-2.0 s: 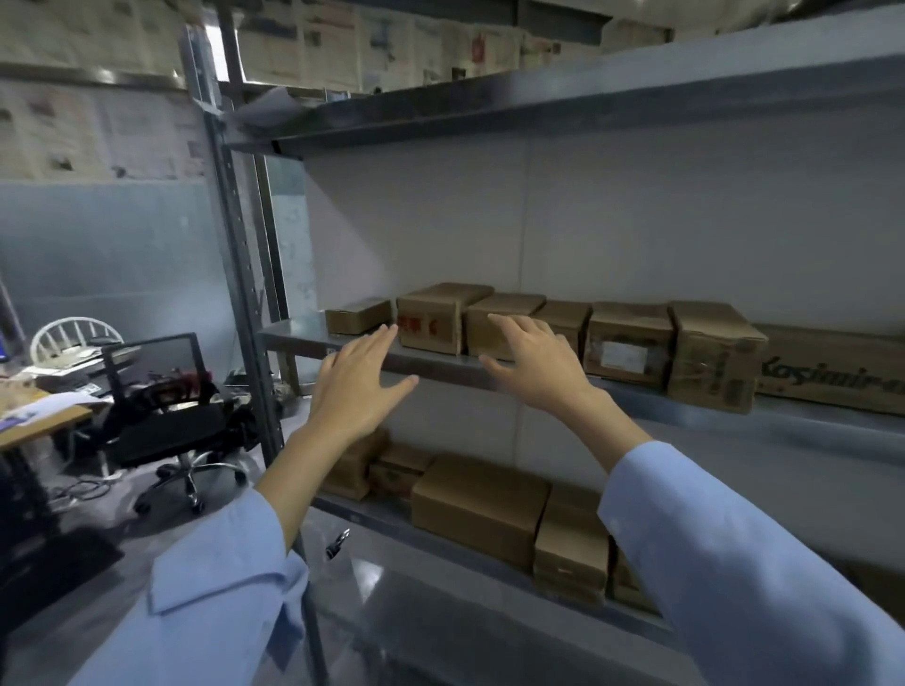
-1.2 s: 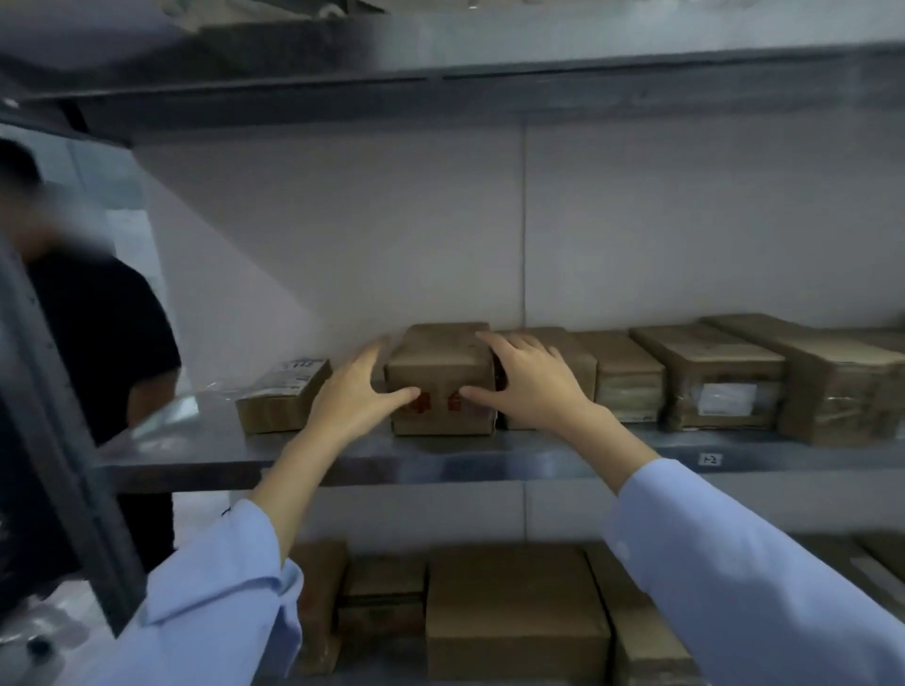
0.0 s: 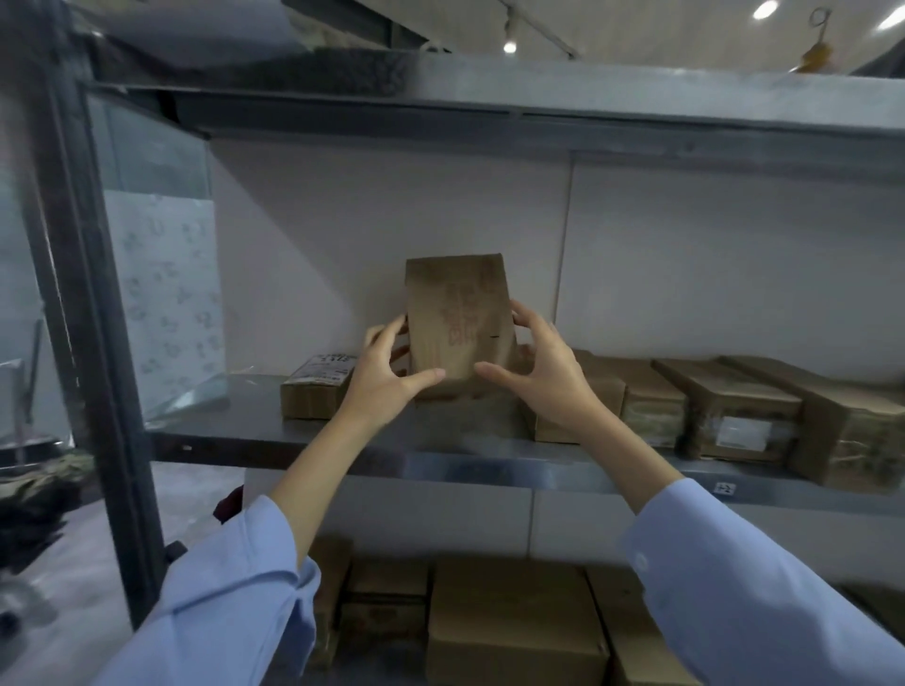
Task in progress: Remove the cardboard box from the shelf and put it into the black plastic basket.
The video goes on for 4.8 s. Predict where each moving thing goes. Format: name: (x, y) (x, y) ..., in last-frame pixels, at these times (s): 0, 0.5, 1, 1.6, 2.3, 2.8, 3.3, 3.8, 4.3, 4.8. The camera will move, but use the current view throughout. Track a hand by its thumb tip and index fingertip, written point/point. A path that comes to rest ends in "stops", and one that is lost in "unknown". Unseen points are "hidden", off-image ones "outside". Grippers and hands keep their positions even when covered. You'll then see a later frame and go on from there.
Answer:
cardboard box with red print and blue note: (460, 324) (459, 330) (458, 324) (459, 343) (475, 347) (473, 360) (460, 349) (464, 339) (472, 334) (464, 344)
left hand: (445, 368)/(405, 314) (439, 367)/(402, 317) (441, 369)/(406, 315) (444, 374)/(415, 333) (440, 384)/(417, 328) (417, 379)/(393, 309) (415, 377)/(387, 329) (419, 373)/(397, 324) (416, 374)/(399, 325) (388, 372)/(382, 312)
right hand: (473, 365)/(508, 299) (469, 368)/(513, 314) (477, 372)/(513, 313) (481, 374)/(525, 312) (479, 385)/(517, 322) (502, 399)/(520, 332) (530, 368)/(555, 321) (544, 351)/(544, 328) (502, 384)/(545, 320) (510, 384)/(533, 322)

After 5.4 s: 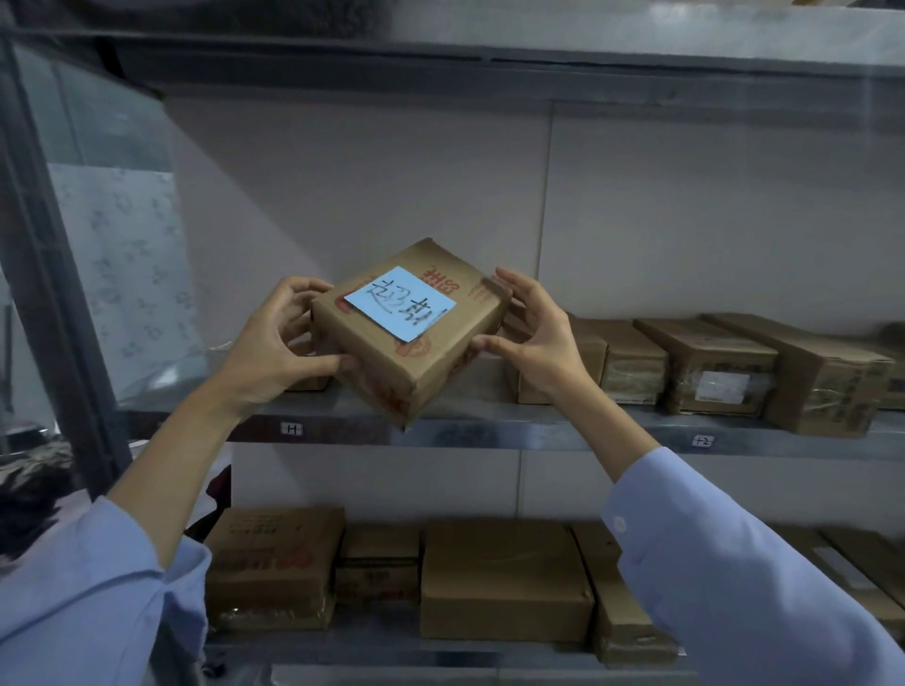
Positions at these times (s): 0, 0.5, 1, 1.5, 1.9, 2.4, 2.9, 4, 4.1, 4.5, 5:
cardboard box with red print and blue note: (412, 327) (436, 302) (591, 351) outside hidden hidden hidden hidden hidden hidden hidden
left hand: (356, 367)/(335, 298) (396, 364)/(375, 291) (553, 437)/(516, 344) outside unknown
right hand: (472, 346)/(498, 278) (510, 310)/(516, 282) (674, 382)/(671, 342) outside unknown

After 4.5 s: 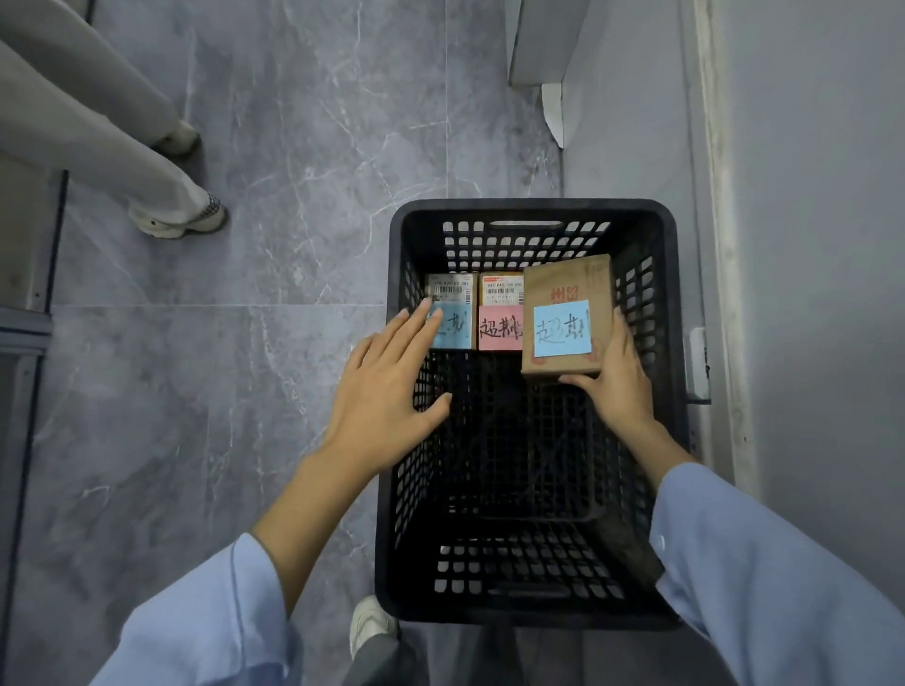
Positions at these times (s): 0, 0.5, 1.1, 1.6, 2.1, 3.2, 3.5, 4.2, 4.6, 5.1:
left hand: (452, 388)/(436, 305) (449, 394)/(437, 317) (442, 404)/(429, 328) (355, 404)/(312, 326) outside unknown
right hand: (561, 380)/(621, 308) (564, 378)/(598, 316) (571, 366)/(598, 315) (498, 338)/(521, 281) outside unknown

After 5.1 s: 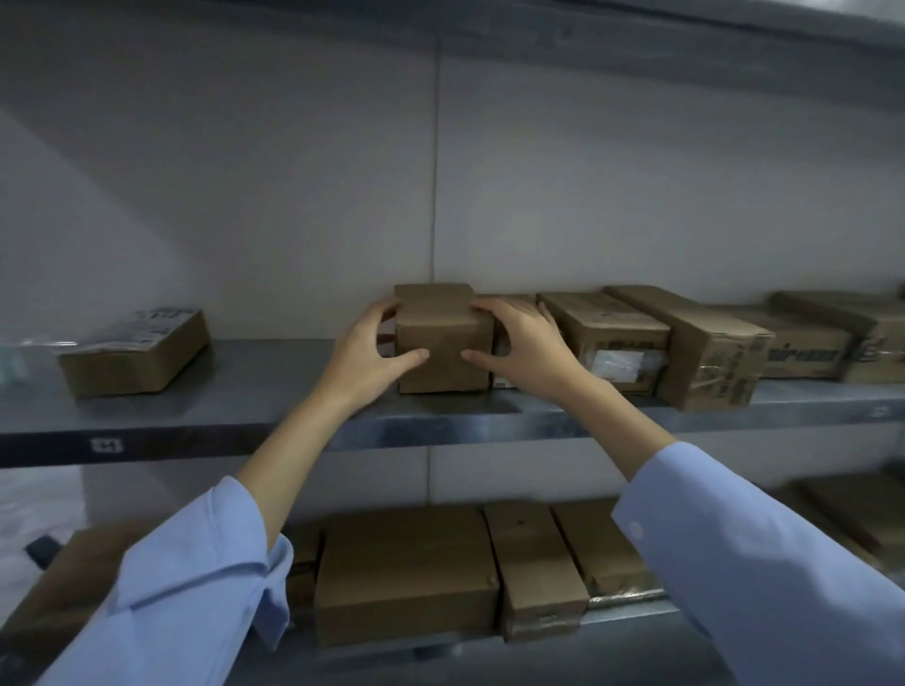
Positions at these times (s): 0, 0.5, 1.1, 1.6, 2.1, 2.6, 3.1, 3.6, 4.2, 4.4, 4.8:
cardboard box with white shipping label: (443, 338) (419, 301) (424, 287) (413, 291) (421, 303) (431, 328) (432, 346) (433, 346) (433, 346) (428, 343) (420, 340)
left hand: (426, 350)/(402, 301) (406, 339)/(373, 283) (408, 329)/(356, 253) (398, 321)/(358, 278) (403, 343)/(362, 279) (412, 352)/(380, 292) (410, 365)/(385, 310) (413, 329)/(388, 274) (539, 335)/(512, 283) (532, 344)/(502, 296) (518, 346)/(489, 304)
right hand: (461, 349)/(476, 300) (447, 320)/(466, 263) (433, 330)/(469, 238) (428, 318)/(467, 270) (428, 346)/(463, 261) (436, 344)/(462, 278) (440, 351)/(462, 298) (464, 338)/(485, 272) (543, 358)/(546, 294) (539, 357)/(544, 298) (535, 351)/(543, 298)

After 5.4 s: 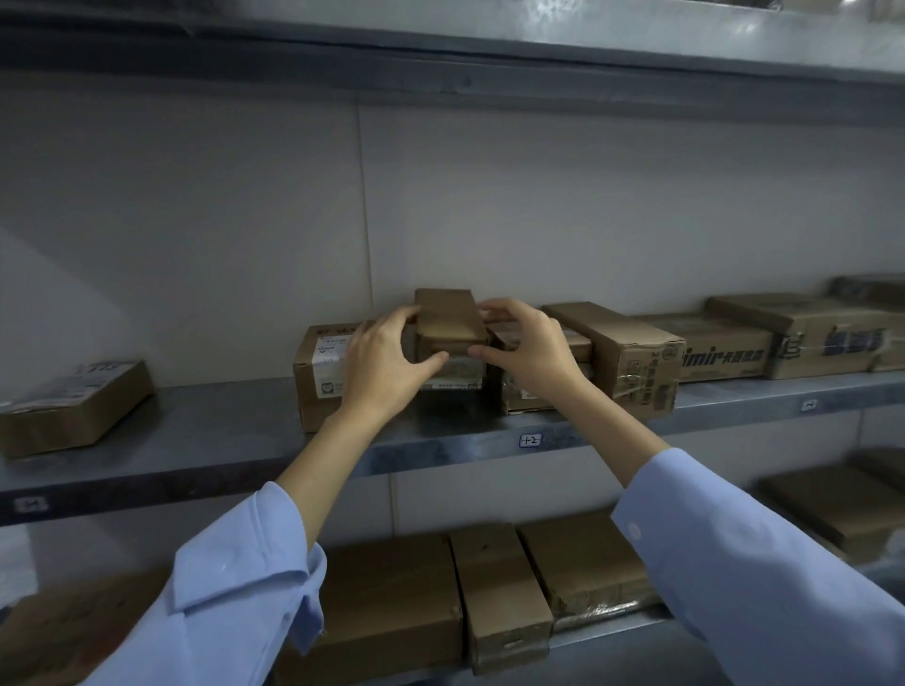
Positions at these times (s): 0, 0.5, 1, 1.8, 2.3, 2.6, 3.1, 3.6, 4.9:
small taped cardboard box with blue note: (451, 338) (448, 306) (446, 287) (453, 290) (453, 290) (453, 286) (448, 298) (422, 296) (420, 294)
left hand: (447, 349)/(419, 308) (443, 336)/(412, 290) (450, 335)/(406, 272) (454, 332)/(406, 265) (451, 327)/(418, 283) (445, 328)/(414, 282) (421, 325)/(398, 268) (391, 317)/(357, 266) (371, 336)/(354, 293)
right hand: (468, 351)/(481, 307) (465, 327)/(490, 261) (468, 343)/(486, 265) (453, 341)/(491, 265) (455, 330)/(486, 276) (454, 331)/(493, 269) (468, 333)/(485, 271) (471, 327)/(489, 278) (445, 326)/(488, 266)

